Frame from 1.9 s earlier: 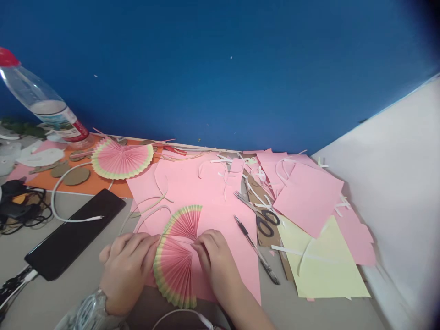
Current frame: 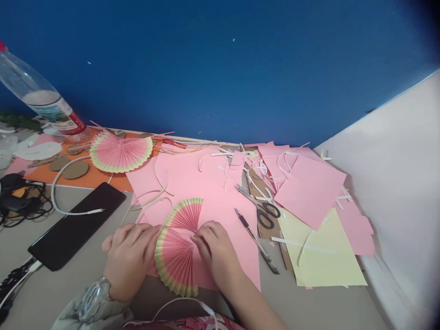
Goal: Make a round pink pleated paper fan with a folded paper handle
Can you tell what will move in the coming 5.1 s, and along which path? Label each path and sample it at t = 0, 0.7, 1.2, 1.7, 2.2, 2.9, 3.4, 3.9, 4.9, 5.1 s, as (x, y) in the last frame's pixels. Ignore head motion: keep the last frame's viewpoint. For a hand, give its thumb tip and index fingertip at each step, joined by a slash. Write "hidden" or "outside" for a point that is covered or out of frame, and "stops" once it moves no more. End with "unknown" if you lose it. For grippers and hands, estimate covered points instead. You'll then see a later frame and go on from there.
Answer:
thin roll of white double-sided tape: (154, 216) (156, 192) (151, 180) (117, 161) hidden hidden hidden hidden hidden hidden
black-handled scissors: (261, 208) (261, 208) (261, 208) (261, 208) (261, 208) (263, 208) (286, 198) hidden hidden hidden
left hand: (156, 236)/(160, 229) (152, 218)/(160, 217) (156, 228)/(166, 213) (140, 233)/(168, 215) unknown
right hand: (196, 236)/(194, 242) (171, 287)/(158, 291) outside outside/(176, 318) (245, 226)/(244, 221) (269, 216)/(273, 208) (301, 210)/(291, 196) unknown

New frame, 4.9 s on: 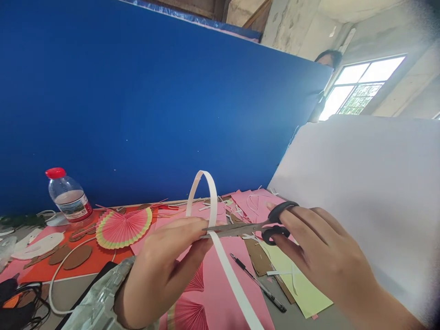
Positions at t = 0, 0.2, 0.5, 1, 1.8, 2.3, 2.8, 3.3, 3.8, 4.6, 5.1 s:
thin roll of white double-sided tape: (202, 199) (203, 202) (205, 203) (205, 203) (207, 204) (208, 205) (205, 200) (188, 204) hidden hidden (189, 220)
black-handled scissors: (260, 226) (260, 227) (260, 228) (261, 229) (259, 231) (259, 232) (268, 231) (270, 235) (263, 233) (257, 222) (253, 230)
short strip of white tape: hidden hidden hidden hidden hidden hidden (219, 255) (229, 246) (225, 244) (214, 247) (214, 245)
left hand: (204, 239)/(211, 258) (206, 242)/(208, 263) (207, 242)/(208, 265) (209, 239)/(209, 263) (208, 241)/(234, 233) (210, 241)/(235, 235) (207, 221)/(218, 215) (199, 211)/(197, 204) (206, 210)/(211, 210) (214, 239)/(219, 255) (213, 236)/(220, 250)
right hand: (277, 223)/(272, 216) (276, 225)/(271, 219) (276, 226)/(271, 219) (276, 227)/(274, 226) (277, 230)/(274, 227) (272, 229)/(271, 228) (285, 231)/(279, 227) (285, 239)/(280, 234) (278, 239)/(273, 232) (265, 227)/(264, 224) (251, 218)/(247, 215)

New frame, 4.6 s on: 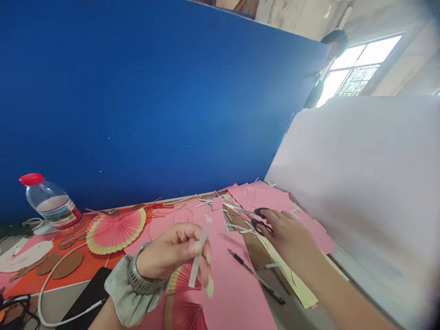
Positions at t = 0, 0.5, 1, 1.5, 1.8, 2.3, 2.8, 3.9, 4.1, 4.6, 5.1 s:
pink pleated paper fan segment with yellow edge: (180, 278) (180, 278) (180, 278) (180, 278) (180, 278) (202, 271) (193, 262) (204, 222) (208, 226) (215, 231) (214, 229)
short strip of white tape: (200, 251) (198, 250) (222, 262) (224, 267) (279, 270) hidden hidden hidden hidden (214, 265) (213, 251)
left hand: (199, 243)/(206, 259) (197, 240)/(206, 255) (225, 252)/(227, 270) (225, 264)/(229, 284) (217, 228)/(228, 247) (216, 270)/(220, 257) (204, 246)/(204, 250) (192, 211)/(192, 215) (197, 221)/(197, 223) (203, 224)/(214, 226) (202, 223)/(216, 227)
right hand: (261, 221)/(260, 218) (246, 212)/(243, 210) (235, 224)/(237, 237) (235, 245)/(226, 254) (295, 233)/(298, 248) (257, 267)/(257, 279) (265, 256)/(271, 275) (186, 319)/outside outside (219, 257)/(218, 273) (221, 244)/(221, 265)

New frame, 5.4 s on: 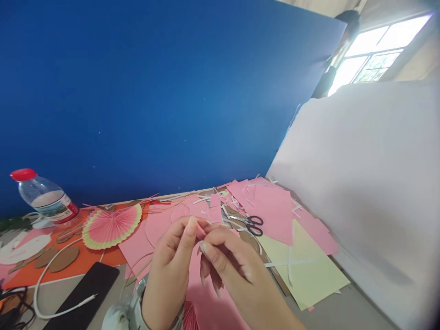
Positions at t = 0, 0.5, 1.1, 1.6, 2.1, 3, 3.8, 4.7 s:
pink pleated paper fan segment with yellow edge: (200, 230) (207, 229) (210, 230) (213, 232) (213, 233) (208, 236) (200, 230) hidden
short strip of white tape: (201, 248) (208, 242) (212, 239) (215, 241) (214, 242) (210, 241) (200, 241) (188, 236)
left hand: (195, 220)/(205, 237) (198, 229)/(207, 221) (207, 239)/(219, 212) (206, 241)/(221, 222) (205, 241)/(220, 223) (202, 233)/(220, 229) (192, 226)/(203, 221) unknown
right hand: (207, 243)/(205, 265) (214, 236)/(210, 253) (217, 237)/(215, 253) (220, 231)/(218, 250) (219, 234)/(219, 252) (216, 237)/(215, 258) (208, 238)/(200, 253) (206, 249)/(203, 265)

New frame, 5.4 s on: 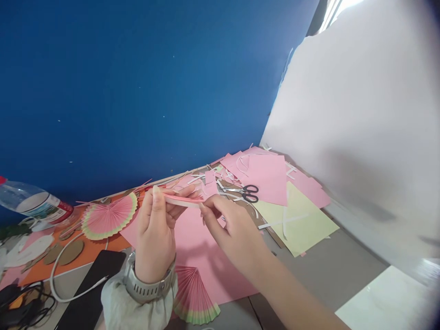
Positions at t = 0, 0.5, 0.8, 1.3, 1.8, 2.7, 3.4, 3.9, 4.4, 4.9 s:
pink pleated paper fan segment with yellow edge: (180, 198) (182, 199) (181, 200) (177, 206) (183, 199) (194, 196) (199, 199) (217, 232) (184, 201) (187, 214)
short strip of white tape: (182, 203) (184, 203) (183, 204) (178, 211) (180, 204) (191, 201) (199, 204) (192, 198) (185, 191) hidden
left hand: (158, 186)/(176, 193) (162, 187)/(181, 193) (160, 187)/(182, 193) (151, 194)/(179, 200) (158, 191)/(182, 188) (175, 198)/(187, 184) (180, 194)/(193, 185) (227, 235)/(228, 240) (189, 194)/(196, 211) (193, 219)/(207, 223)
right hand: (204, 207)/(206, 222) (207, 207)/(208, 220) (207, 207)/(207, 217) (201, 208)/(210, 219) (198, 202)/(217, 214) (210, 195)/(223, 209) (217, 200)/(217, 198) (226, 225)/(227, 230) (254, 193)/(254, 189) (251, 197)/(251, 191)

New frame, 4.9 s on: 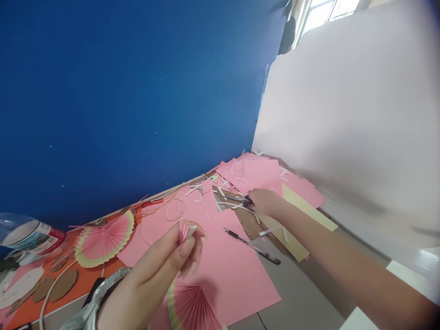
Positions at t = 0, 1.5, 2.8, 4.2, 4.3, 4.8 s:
pink pleated paper fan segment with yellow edge: (184, 233) (191, 242) (198, 232) stops
black-handled scissors: (242, 202) hidden (237, 234) (240, 230) stops
short strip of white tape: hidden (201, 239) (206, 224) stops
left hand: (190, 237)/(204, 240) (198, 251)/(198, 273) (198, 236)/(198, 268) (201, 233)/(201, 263) stops
right hand: (248, 204)/(248, 198) (259, 240)/(257, 223) (262, 232)/(274, 232) (264, 233)/(271, 239) stops

